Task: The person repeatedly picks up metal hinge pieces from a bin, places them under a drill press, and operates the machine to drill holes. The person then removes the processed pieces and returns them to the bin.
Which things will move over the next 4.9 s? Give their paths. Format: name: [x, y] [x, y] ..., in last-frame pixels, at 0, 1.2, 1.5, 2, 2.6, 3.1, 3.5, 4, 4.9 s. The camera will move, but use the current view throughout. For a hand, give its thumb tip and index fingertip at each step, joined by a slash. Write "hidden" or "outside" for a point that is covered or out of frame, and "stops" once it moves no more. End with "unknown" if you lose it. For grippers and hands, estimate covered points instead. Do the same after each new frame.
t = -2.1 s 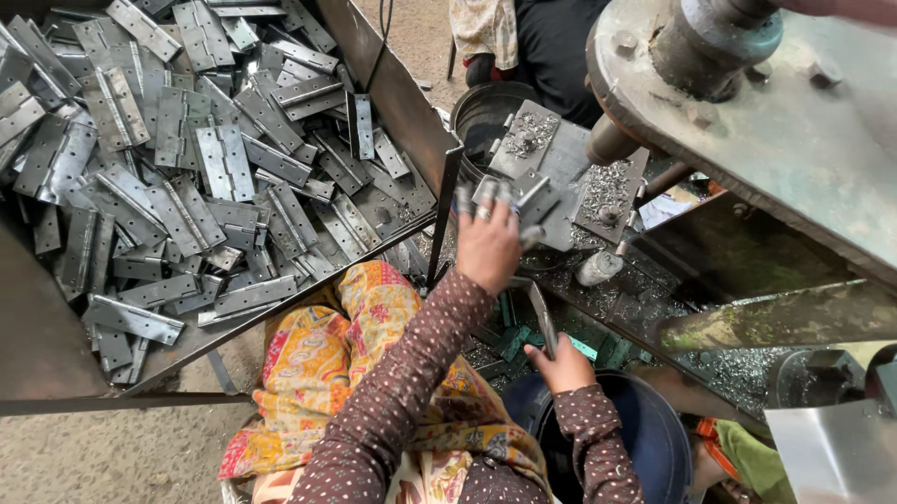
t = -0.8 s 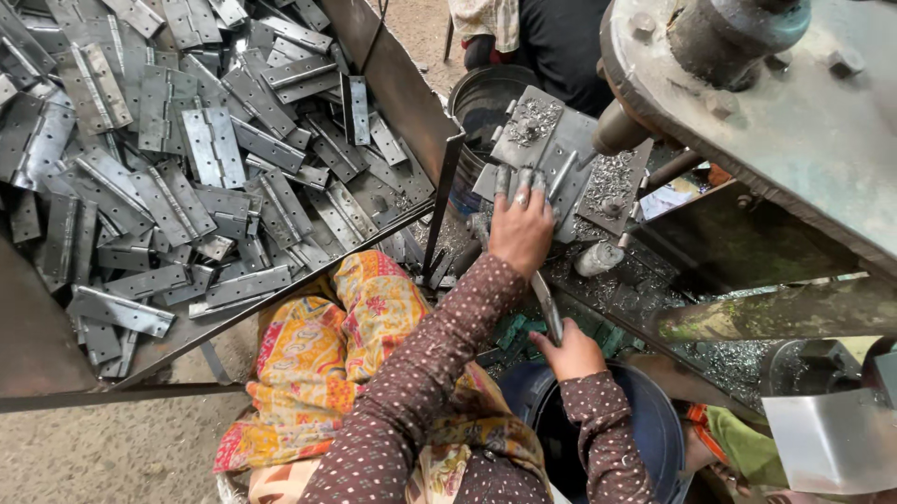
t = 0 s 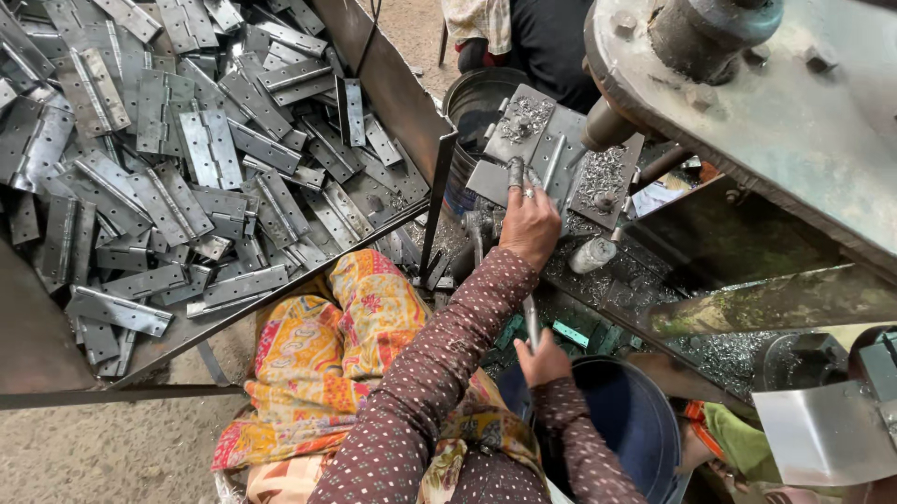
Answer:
metal lever handle: [531, 316] [535, 311] [529, 314] [525, 316] [547, 284] [547, 283] [544, 287] stops
steel hinge: [552, 167] [566, 140] stops
steel hinge: [276, 206] [276, 206] [276, 206] [276, 206] [276, 206] [271, 201] [269, 231] [238, 266] [239, 271]
left hand: [544, 203]/[538, 193] [548, 192]/[543, 189] [556, 179]/[545, 184] [548, 194]/[544, 196] [309, 246]/[291, 232] [305, 231]/[287, 224] [260, 231]/[252, 234] [217, 271]/[216, 270] [223, 274]/[221, 269]
right hand: [518, 338]/[535, 341] [521, 344]/[538, 345] [516, 339]/[531, 340] [508, 338]/[526, 334] [546, 300]/[565, 294] [545, 300]/[565, 292] [542, 305]/[560, 298] stops

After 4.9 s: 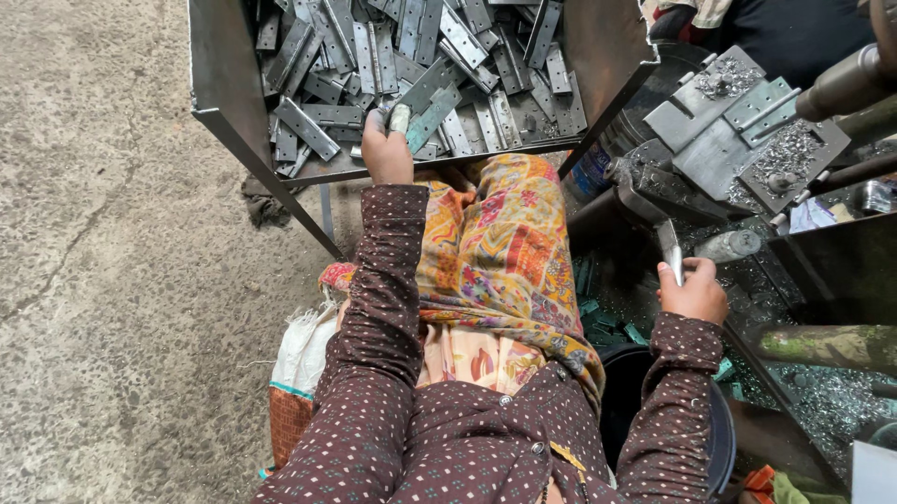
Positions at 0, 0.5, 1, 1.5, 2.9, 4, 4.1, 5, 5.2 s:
metal lever handle: [670, 252] [664, 260] [658, 265] [658, 272] [623, 294] [642, 281] [647, 281] [643, 278] [629, 284]
steel hinge: [426, 105] [441, 107] [730, 157] [737, 150] [761, 124] [755, 125] [742, 148] [731, 150] [732, 151]
left hand: [401, 111]/[398, 109] [422, 115]/[418, 102] [673, 210]/[676, 199] [685, 192]/[687, 175] [713, 170]/[707, 169] [693, 183]/[688, 182] [682, 203]/[687, 183] [687, 186]/[701, 157] [695, 184]/[690, 173]
right hand: [664, 268]/[686, 267] [653, 272]/[679, 273] [643, 279]/[671, 276] [643, 288]/[669, 284] [605, 311]/[625, 318] [625, 300]/[644, 307] [637, 293]/[656, 300] [625, 294]/[649, 298] [611, 302]/[629, 307]

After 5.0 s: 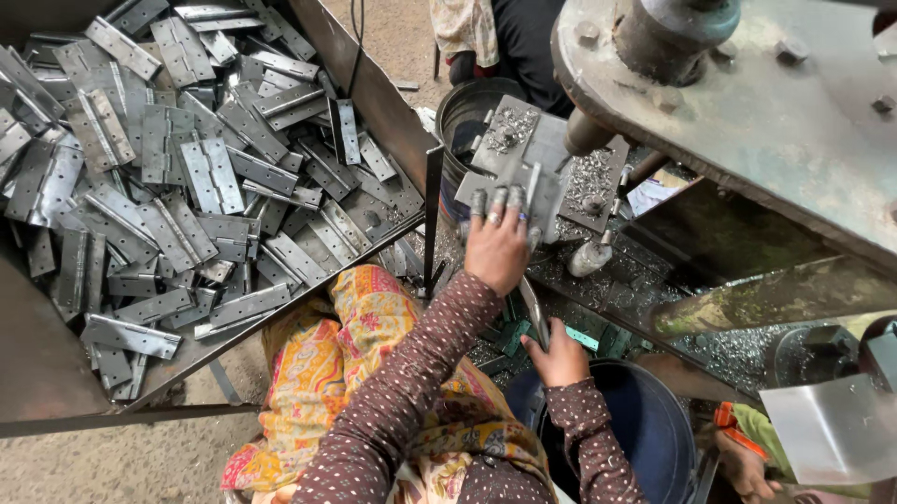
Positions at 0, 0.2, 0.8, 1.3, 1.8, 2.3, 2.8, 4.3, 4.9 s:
metal lever handle: [534, 311] [528, 317] [531, 315] [529, 323] [517, 325] [528, 316] [524, 328] [533, 322] [555, 297]
steel hinge: [530, 196] [533, 196] [541, 186] [541, 187] [539, 180] [554, 151] [556, 162] [568, 138] [568, 138]
steel hinge: [177, 232] [177, 232] [177, 232] [177, 232] [177, 232] [177, 232] [177, 232] [177, 232] [157, 227]
left hand: [518, 231]/[517, 200] [524, 226]/[517, 215] [522, 225]/[518, 216] [521, 220]/[519, 203] [518, 229]/[515, 217] [533, 200]/[530, 191] [535, 209]/[533, 199] [530, 225]/[526, 226] [243, 253]/[198, 219]
right hand: [524, 335]/[549, 325] [519, 344]/[539, 337] [519, 346]/[538, 345] [517, 349]/[533, 349] [509, 346]/[524, 346] [512, 344]/[526, 346] [517, 344]/[531, 346] [519, 341]/[534, 343] [538, 327]/[564, 331]

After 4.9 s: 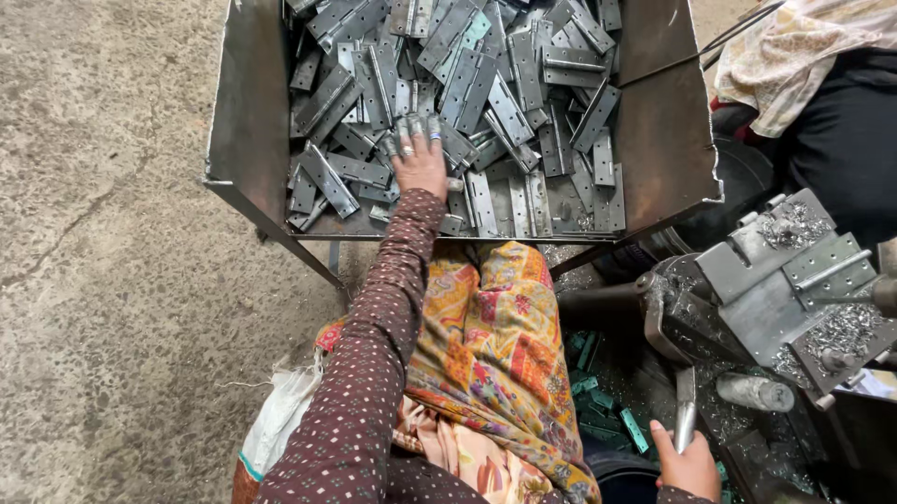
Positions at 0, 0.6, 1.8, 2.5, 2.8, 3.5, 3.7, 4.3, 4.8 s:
metal lever handle: [685, 406] [677, 415] [620, 393] [619, 395] [629, 402] [618, 392] [629, 405] [658, 414] [654, 412]
steel hinge: [413, 109] [482, 167] [841, 344] [840, 322] [853, 308] [858, 290] [854, 289] [828, 360] [788, 335]
left hand: [434, 167]/[427, 116] [489, 184]/[489, 178] [731, 338]/[735, 325] [741, 331]/[743, 320] [763, 317]/[757, 313] [772, 304]/[763, 299] [770, 309]/[762, 306] [774, 383]/[781, 376] [724, 351]/[735, 324]
right hand: [650, 420]/[668, 440] [643, 426]/[657, 445] [592, 403]/[606, 413] [601, 410]/[615, 418] [608, 412]/[620, 420] [599, 405]/[614, 412] [608, 419]/[622, 428] [631, 424]/[647, 436] [629, 425]/[645, 437]

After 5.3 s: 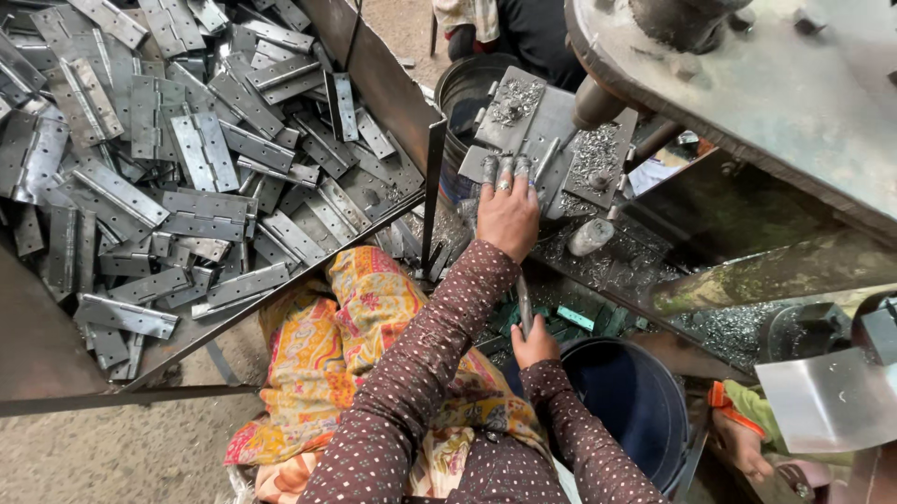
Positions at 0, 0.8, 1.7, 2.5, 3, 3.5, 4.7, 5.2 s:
metal lever handle: [524, 304] [533, 305] [514, 305] [523, 302] [542, 293] [536, 295] [537, 301] [527, 311]
steel hinge: [542, 165] [546, 170] [553, 138] [563, 116] stops
steel hinge: [206, 214] [206, 214] [206, 214] [206, 214] [188, 200] [184, 235] [533, 196] [550, 177]
left hand: [528, 205]/[525, 198] [528, 201]/[525, 190] [537, 185]/[533, 173] [527, 190]/[530, 176] [237, 216]/[219, 190] [205, 227]/[196, 219] [531, 243]/[512, 217] [533, 210]/[531, 199]
right hand: [514, 326]/[527, 327] [520, 328]/[537, 328] [508, 325]/[523, 323] [507, 322]/[523, 323] [525, 318]/[543, 328] [520, 322]/[539, 329] [523, 332]/[544, 334] [518, 329]/[533, 329]

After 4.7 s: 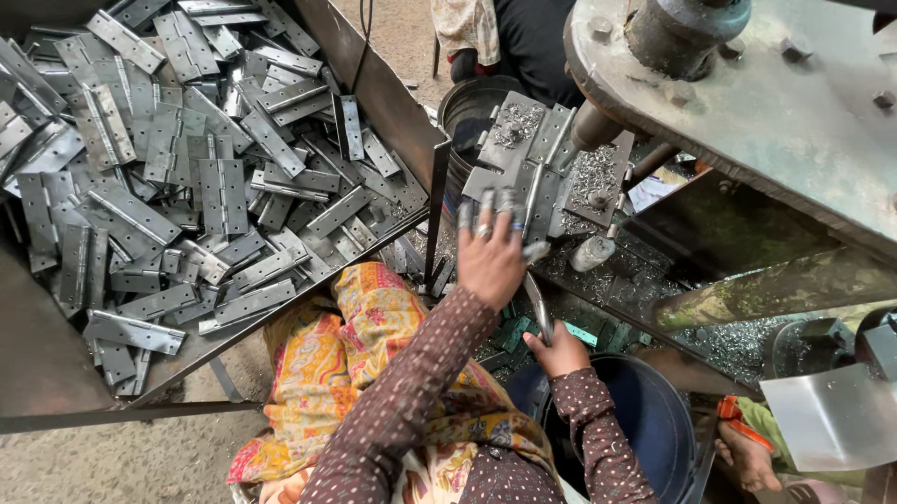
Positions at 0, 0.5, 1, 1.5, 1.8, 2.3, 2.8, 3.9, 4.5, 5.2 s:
metal lever handle: [538, 307] [529, 318] [534, 311] [535, 310] [519, 318] [522, 320] [535, 312] [530, 317] [535, 309] [535, 308]
steel hinge: [530, 200] [547, 182] [542, 182] [541, 173] [548, 162] [552, 151] [558, 132] [558, 141] [550, 212] [544, 188]
left hand: [530, 247]/[511, 223] [532, 216]/[530, 206] [531, 221]/[522, 212] [526, 215]/[523, 203] [530, 206]/[527, 194] [537, 197]/[533, 189] [543, 184]/[539, 183] [541, 183]/[534, 180] [552, 227]/[549, 224] [544, 216]/[529, 206]
right hand: [525, 337]/[546, 340] [520, 335]/[535, 335] [527, 340]/[541, 341] [524, 344]/[544, 343] [509, 334]/[529, 329] [513, 338]/[529, 338] [523, 342]/[541, 348] [518, 343]/[533, 344] [522, 335]/[539, 340] [523, 334]/[540, 336]

